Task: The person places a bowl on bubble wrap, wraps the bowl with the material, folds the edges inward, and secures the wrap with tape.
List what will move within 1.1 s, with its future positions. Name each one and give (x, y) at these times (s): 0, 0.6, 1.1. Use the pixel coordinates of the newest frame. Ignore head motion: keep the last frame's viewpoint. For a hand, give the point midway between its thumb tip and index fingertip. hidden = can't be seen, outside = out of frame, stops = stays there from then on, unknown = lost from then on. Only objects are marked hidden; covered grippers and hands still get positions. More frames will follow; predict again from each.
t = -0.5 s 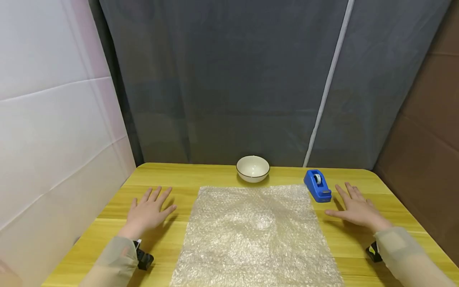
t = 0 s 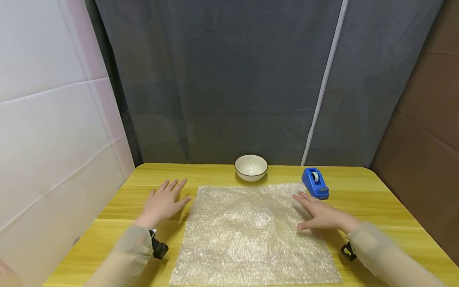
left hand: (180, 187) (202, 178) (225, 161)
right hand: (285, 209) (277, 215) (276, 213)

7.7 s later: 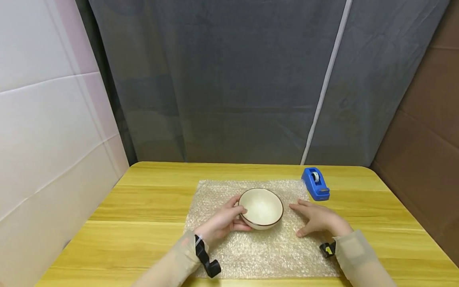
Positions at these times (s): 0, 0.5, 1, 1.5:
right hand: (283, 220) (283, 211) (282, 190) (289, 180)

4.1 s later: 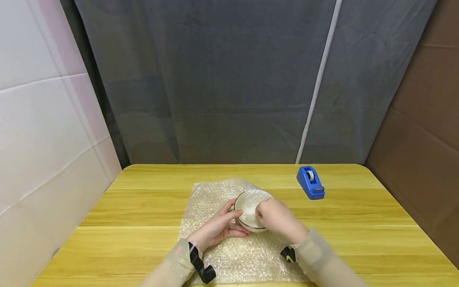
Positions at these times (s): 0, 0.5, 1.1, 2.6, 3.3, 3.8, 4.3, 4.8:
sheet of clear bubble wrap: (245, 232) (246, 232) (245, 233) (245, 235) (241, 234) (234, 232) (230, 230) (229, 230)
left hand: (232, 204) (232, 204) (246, 220) (241, 218) (242, 216) (241, 217) (240, 219) (246, 209)
right hand: (249, 217) (250, 220) (246, 222) (284, 220) (278, 223) (264, 211) (258, 205) (258, 206)

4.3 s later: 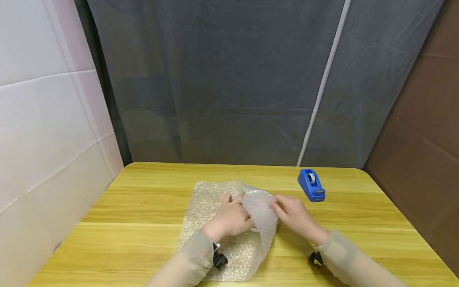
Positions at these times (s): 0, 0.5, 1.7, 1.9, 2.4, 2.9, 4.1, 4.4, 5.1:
left hand: (242, 219) (248, 209) (237, 220) (238, 220) (238, 221) (241, 219) (203, 180) (195, 177) (204, 182)
right hand: (261, 205) (260, 206) (257, 216) (257, 218) (254, 218) (249, 218) (243, 219) stops

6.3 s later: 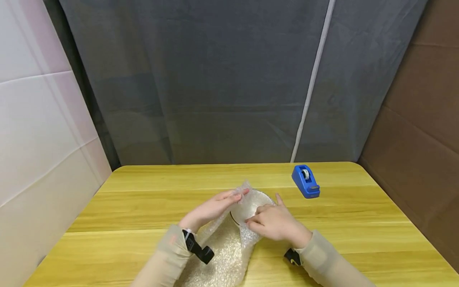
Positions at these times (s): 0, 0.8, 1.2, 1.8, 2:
left hand: (234, 193) (249, 212) (238, 220) (237, 223) (236, 211)
right hand: (237, 221) (236, 215) (239, 215) (243, 240) (244, 239)

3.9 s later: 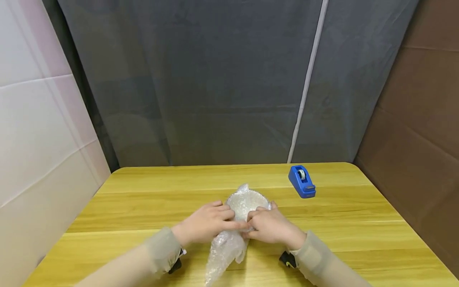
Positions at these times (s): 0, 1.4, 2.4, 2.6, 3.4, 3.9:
sheet of clear bubble wrap: (239, 226) (248, 211) stops
left hand: (231, 227) (233, 207) (243, 230) (244, 231) (245, 233) (247, 228)
right hand: (235, 232) (234, 206) (241, 212) (238, 214) (243, 208) (239, 209)

